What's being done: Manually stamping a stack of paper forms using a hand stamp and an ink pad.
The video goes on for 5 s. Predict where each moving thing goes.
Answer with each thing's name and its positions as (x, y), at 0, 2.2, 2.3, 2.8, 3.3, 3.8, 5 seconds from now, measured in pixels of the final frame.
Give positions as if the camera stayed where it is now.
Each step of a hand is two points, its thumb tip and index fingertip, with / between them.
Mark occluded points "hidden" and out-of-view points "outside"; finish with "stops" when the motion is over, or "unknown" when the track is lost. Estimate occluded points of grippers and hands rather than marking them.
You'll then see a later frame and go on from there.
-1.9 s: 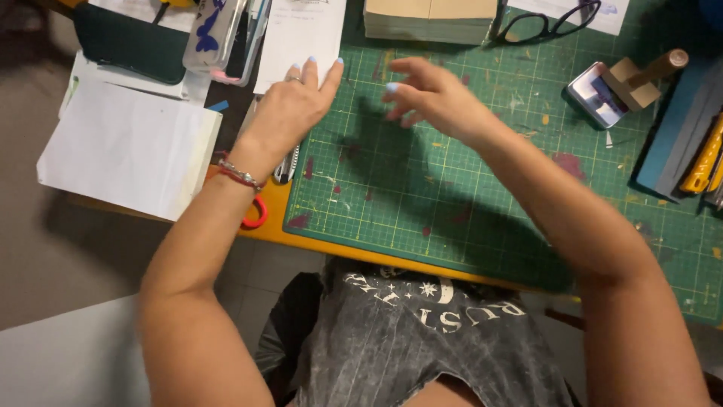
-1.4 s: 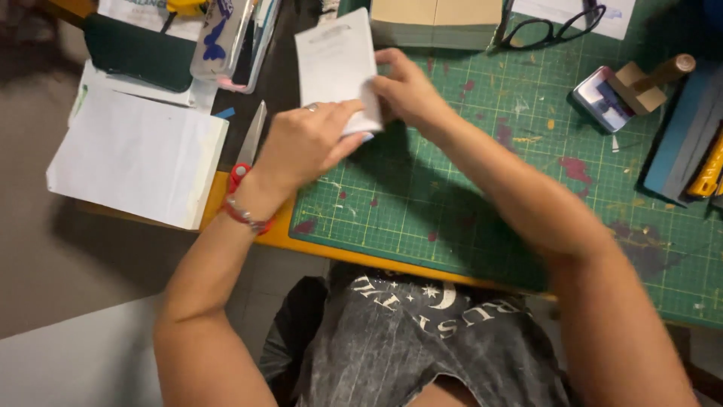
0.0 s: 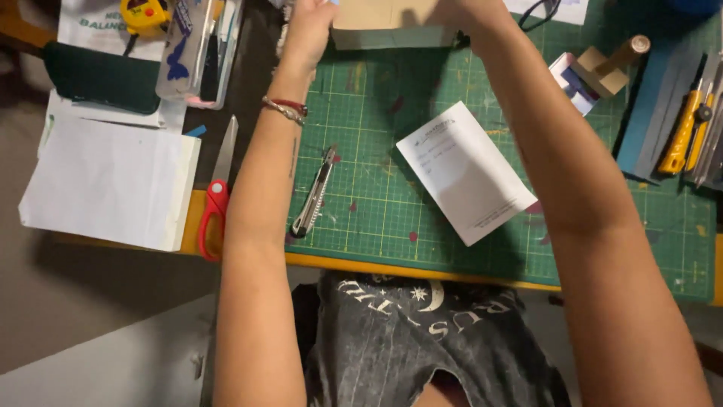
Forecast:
stack of white printed forms: (465, 173) (465, 173) (465, 173) (440, 165) (440, 169) (438, 167) (441, 187)
brown-covered paper bundle with rubber band: (393, 16) (303, 85) stops
ink pad with hinged lid: (572, 85) (572, 85) (572, 85) (572, 85) (568, 96) (508, 131) (508, 131)
wooden hand stamp: (608, 68) (608, 68) (608, 68) (608, 68) (594, 80) (551, 85) (578, 101)
left hand: (344, 3)/outside (330, 193)/(345, 163) (410, 226)/(418, 191) (433, 232)/(472, 180) (445, 239)/(469, 182) (443, 228)/(464, 186) (431, 198)/(472, 159)

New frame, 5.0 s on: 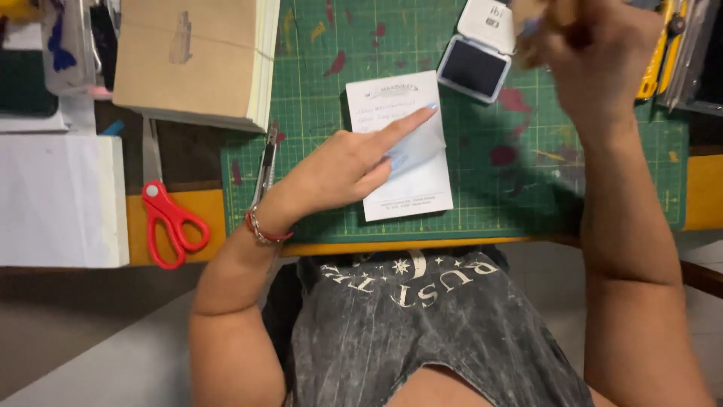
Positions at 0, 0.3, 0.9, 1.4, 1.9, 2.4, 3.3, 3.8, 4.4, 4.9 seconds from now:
stack of white printed forms: (398, 146) (398, 144) (399, 131) stops
wooden hand stamp: (533, 23) (496, 47) (467, 53) (471, 76) (402, 176) (399, 177) (488, 59) (482, 67) (474, 76) (404, 176)
left hand: (388, 160)/(426, 110) (405, 205)/(439, 128) (418, 222)/(442, 163) (409, 218)/(404, 124) (401, 209)/(400, 121) (402, 210)/(400, 122) (417, 190)/(424, 146) (405, 164)/(405, 156) (382, 152)/(388, 144) (390, 170)/(387, 149)
right hand: (545, 17)/(547, 42) (510, 51)/(511, 38) (485, 41)/(491, 45) (485, 66)/(496, 72) (414, 162)/(442, 171) (410, 164)/(434, 174) (510, 42)/(534, 58) unknown

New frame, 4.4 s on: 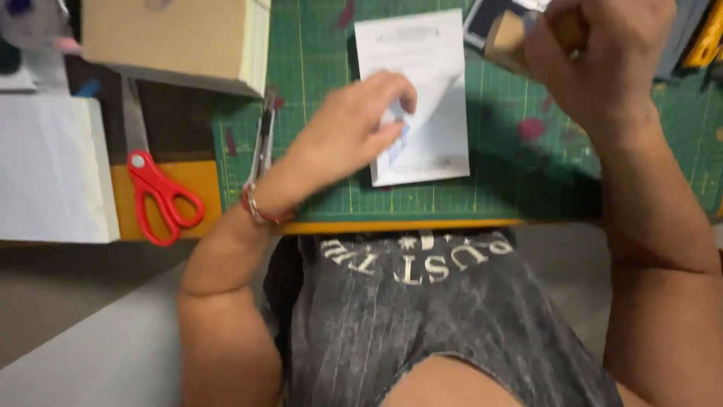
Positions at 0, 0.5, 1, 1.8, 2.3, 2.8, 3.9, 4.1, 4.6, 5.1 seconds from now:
wooden hand stamp: (514, 36) (426, 153) (425, 152) (542, 51) (544, 46) (513, 11) (427, 148) (427, 151) (493, 118) (520, 20)
left hand: (400, 123)/(407, 114) (408, 144)/(406, 120) (405, 139)/(408, 132) (424, 189)/(424, 146) (426, 152)/(409, 164) (430, 163)/(471, 163) (401, 127)/(434, 107) (400, 125)/(433, 106) (404, 129)/(435, 112) (430, 188)/(444, 136)
right hand: (536, 24)/(542, 28) (437, 135)/(464, 148) (432, 133)/(468, 149) (579, 7)/(603, 51) (573, 11)/(580, 17) outside (434, 135)/(456, 144) (435, 130)/(454, 142) (516, 87)/(526, 99) outside/(558, 10)

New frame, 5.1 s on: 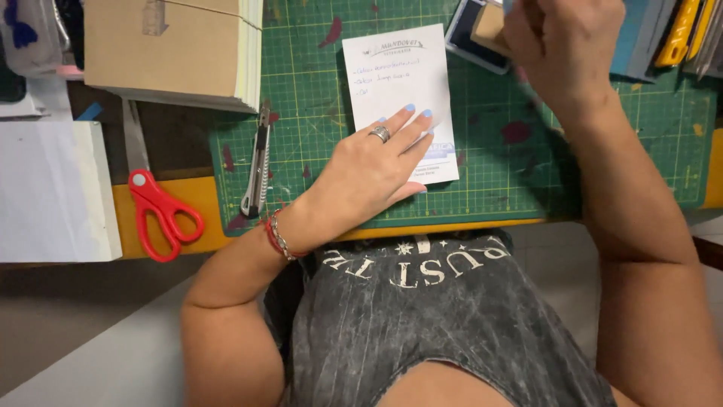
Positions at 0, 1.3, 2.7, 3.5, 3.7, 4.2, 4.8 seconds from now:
wooden hand stamp: (493, 26) (478, 21) (401, 143) (495, 34) (495, 32) (491, 29) (490, 28)
left hand: (419, 191)/(428, 140) (421, 190)/(431, 148) (381, 124)/(403, 82) (413, 182)/(427, 131) (415, 181)/(426, 129) (414, 148)/(406, 154) (417, 148)/(425, 133)
right hand: outside/(528, 15) outside/(514, 5) (417, 125)/(434, 136) outside/(540, 27) outside/(542, 22) outside/(530, 18) outside/(529, 13)

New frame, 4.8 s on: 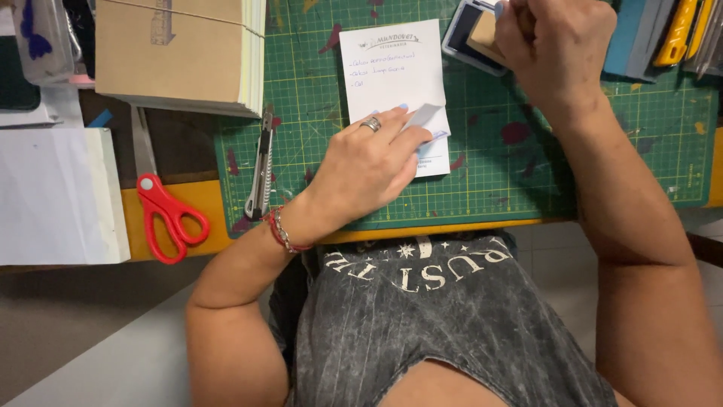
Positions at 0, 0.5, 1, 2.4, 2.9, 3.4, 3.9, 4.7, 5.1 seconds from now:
wooden hand stamp: (487, 34) (482, 28) (504, 31) (504, 31) (490, 24) (484, 17) (407, 146) (464, 105) (484, 30)
left hand: (416, 152)/(423, 138) (430, 150)/(430, 129) (405, 138)/(428, 118) (402, 134)/(426, 119) (407, 147)/(425, 108) (387, 137)/(415, 108) (374, 130)/(406, 99) (394, 144)/(416, 116) (411, 179)/(424, 145)
right hand: (508, 5)/(525, 19) (500, 1)/(514, 11) (433, 130)/(450, 140) (427, 128)/(458, 105) (481, 19)/outside outside/(510, 2) (418, 124)/(433, 130) (479, 84)/(492, 83) outside

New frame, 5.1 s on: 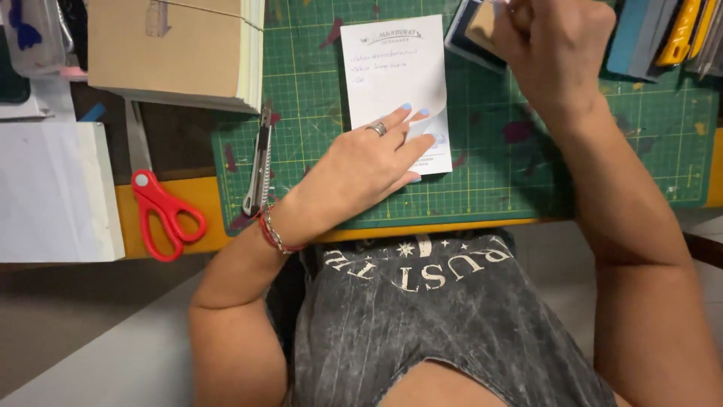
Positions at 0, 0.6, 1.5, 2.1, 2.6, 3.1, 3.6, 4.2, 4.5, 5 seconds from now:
wooden hand stamp: (487, 25) (478, 27) (480, 19) (410, 138) (395, 140) (466, 64) (487, 19) (480, 24) stops
left hand: (411, 175)/(425, 141) (408, 153)/(406, 147) (401, 129)/(445, 101) (373, 123)/(397, 65) (375, 120)/(400, 62) (380, 124)/(418, 83) (420, 177)/(434, 133) (423, 174)/(436, 128) (412, 152)/(419, 142) (419, 172)/(438, 143)
right hand: outside (491, 4)/(509, 7) outside (413, 126)/(437, 127) (402, 125)/(421, 134) (473, 59)/(495, 57) outside/(518, 0) outside (491, 0)/(511, 1) outside

